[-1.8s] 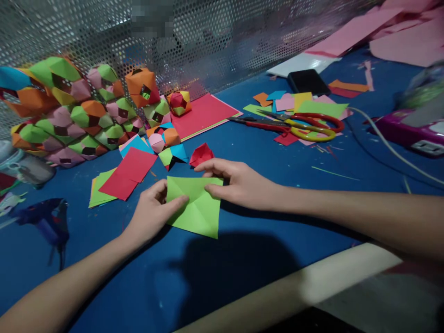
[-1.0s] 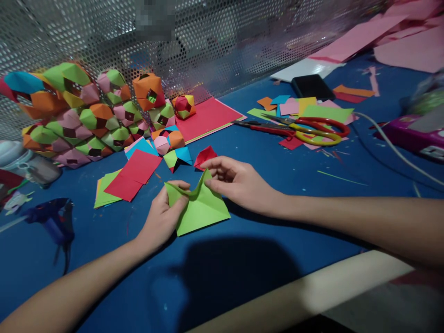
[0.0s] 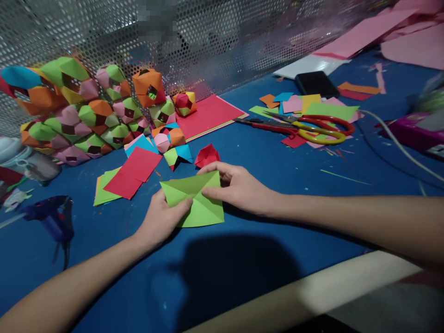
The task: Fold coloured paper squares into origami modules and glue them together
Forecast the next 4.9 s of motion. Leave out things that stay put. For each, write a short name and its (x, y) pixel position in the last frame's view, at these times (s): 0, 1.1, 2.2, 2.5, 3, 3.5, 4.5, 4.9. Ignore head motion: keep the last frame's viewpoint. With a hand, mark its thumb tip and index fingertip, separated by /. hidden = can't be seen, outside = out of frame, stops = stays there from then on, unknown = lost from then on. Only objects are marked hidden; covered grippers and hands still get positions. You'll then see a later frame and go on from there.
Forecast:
green origami paper square: (195, 201) (195, 202) (203, 210) (205, 217) (203, 216) (206, 216) (201, 221) (200, 221)
left hand: (196, 199)/(191, 187) (193, 198)/(193, 184) (194, 200)/(201, 193) (202, 205)/(204, 208) (201, 205)/(202, 207) (201, 207)/(203, 214) (196, 200)/(197, 200) (192, 197)/(193, 200)
right hand: (203, 194)/(199, 179) (206, 193)/(201, 184) (207, 190)/(208, 189) (200, 197)/(210, 197) (199, 189)/(202, 197) (200, 193)/(201, 197) (203, 201)/(200, 204) (202, 202)/(198, 205)

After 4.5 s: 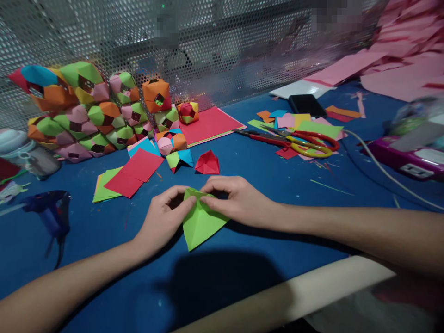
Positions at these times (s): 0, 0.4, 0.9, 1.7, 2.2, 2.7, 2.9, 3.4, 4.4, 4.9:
green origami paper square: (201, 218) (199, 218) (199, 216) (201, 217) (202, 216) (205, 212) (202, 208) (206, 217) (204, 223) (202, 219)
left hand: (197, 198)/(197, 199) (193, 195)/(194, 199) (197, 200)/(195, 205) (195, 204)/(202, 203) (193, 206)/(202, 202) (198, 205)/(204, 198) (195, 198)/(203, 198) (202, 209)/(203, 205) (201, 208)/(204, 208) (201, 203)/(203, 207)
right hand: (203, 199)/(201, 203) (202, 201)/(198, 204) (203, 200)/(202, 203) (213, 198)/(199, 203) (210, 201)/(198, 206) (207, 196)/(199, 197) (208, 194)/(200, 194) (210, 198)/(204, 200) (212, 203)/(203, 211) (210, 204)/(199, 207)

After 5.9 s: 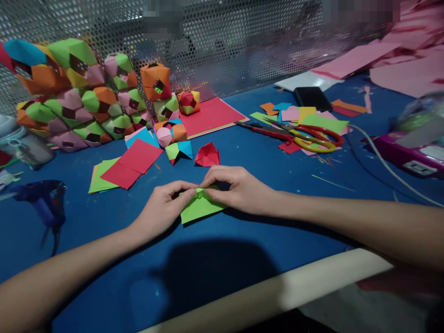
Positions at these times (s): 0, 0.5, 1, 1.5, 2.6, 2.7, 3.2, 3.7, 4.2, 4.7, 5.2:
green origami paper square: (201, 205) (200, 211) (203, 204) (202, 213) (197, 203) (197, 204) (200, 213) (198, 220) (196, 224) (194, 226) (198, 218)
left hand: (197, 192)/(202, 193) (198, 196)/(201, 199) (189, 196)/(198, 195) (198, 196)/(199, 204) (194, 191)/(192, 198) (195, 192)/(193, 199) (197, 198)/(196, 204) (193, 208)/(195, 206) (190, 213)/(195, 212) (188, 211)/(194, 212) (190, 205)/(202, 206)
right hand: (207, 191)/(203, 194) (207, 193)/(202, 196) (210, 190)/(204, 195) (208, 196)/(199, 193) (205, 190)/(203, 190) (205, 191)/(204, 193) (202, 195)/(205, 200) (202, 201)/(205, 207) (200, 209)/(205, 213) (200, 207)/(202, 212) (205, 201)/(207, 208)

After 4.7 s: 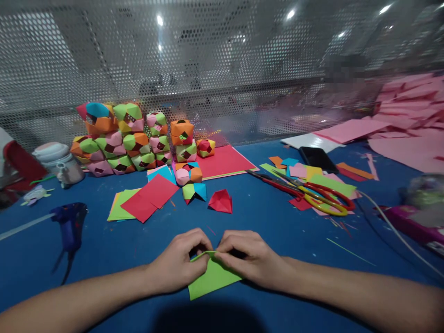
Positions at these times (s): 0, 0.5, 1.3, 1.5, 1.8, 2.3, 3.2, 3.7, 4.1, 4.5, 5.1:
green origami paper square: (211, 276) (216, 267) (220, 276) (220, 276) (215, 266) (213, 244) (215, 251) (222, 254) (217, 256) (223, 257) (227, 262)
left hand: (205, 257)/(211, 259) (209, 251)/(220, 254) (218, 255)/(222, 260) (216, 256)/(219, 263) (213, 246)/(212, 257) (202, 234)/(198, 233) (211, 236)/(213, 233) (219, 239)/(216, 241) (215, 234)/(210, 237) (217, 238)/(212, 242) (221, 245)/(221, 245)
right hand: (219, 256)/(219, 261) (224, 250)/(225, 257) (224, 255)/(227, 262) (222, 252)/(225, 260) (220, 252)/(217, 253) (219, 231)/(221, 223) (222, 220)/(220, 231) (216, 238)/(220, 239) (220, 230)/(220, 241) (220, 238)/(221, 244) (219, 242)/(228, 248)

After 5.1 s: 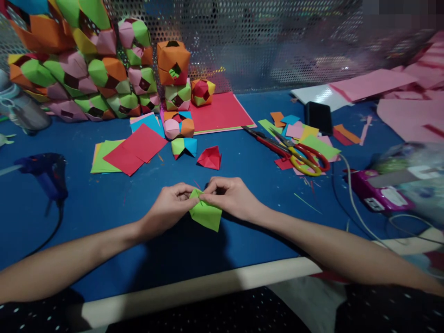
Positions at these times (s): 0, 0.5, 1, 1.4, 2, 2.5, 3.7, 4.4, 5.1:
green origami paper square: (205, 211) (204, 213) (205, 206) (204, 210) (205, 217) (204, 201) (197, 195) stops
left hand: (202, 199)/(202, 198) (200, 197)/(194, 200) (198, 197)/(198, 197) (198, 196)/(197, 203) (199, 200)/(200, 205) (196, 190)/(195, 193) (199, 191)/(189, 191) (198, 191)/(193, 192) (201, 191)/(194, 191)
right hand: (200, 197)/(207, 200) (199, 197)/(203, 198) (204, 196)/(203, 202) (203, 197)/(200, 193) (202, 198)/(200, 198) (203, 194)/(203, 194) (206, 190)/(207, 185) (202, 197)/(199, 194) (209, 185)/(209, 188)

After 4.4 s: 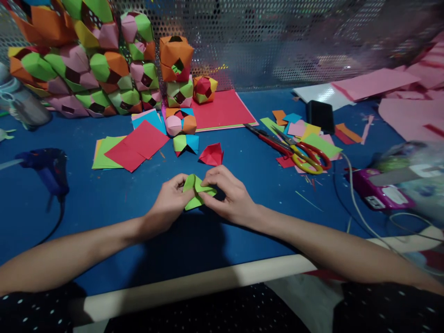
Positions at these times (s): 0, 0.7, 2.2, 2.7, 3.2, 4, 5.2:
right hand: (204, 193)/(201, 190) (211, 181)/(212, 184) (200, 183)/(201, 185) (201, 183)/(206, 187) (203, 183)/(202, 186) (203, 184)/(206, 188) (204, 189)/(210, 195)

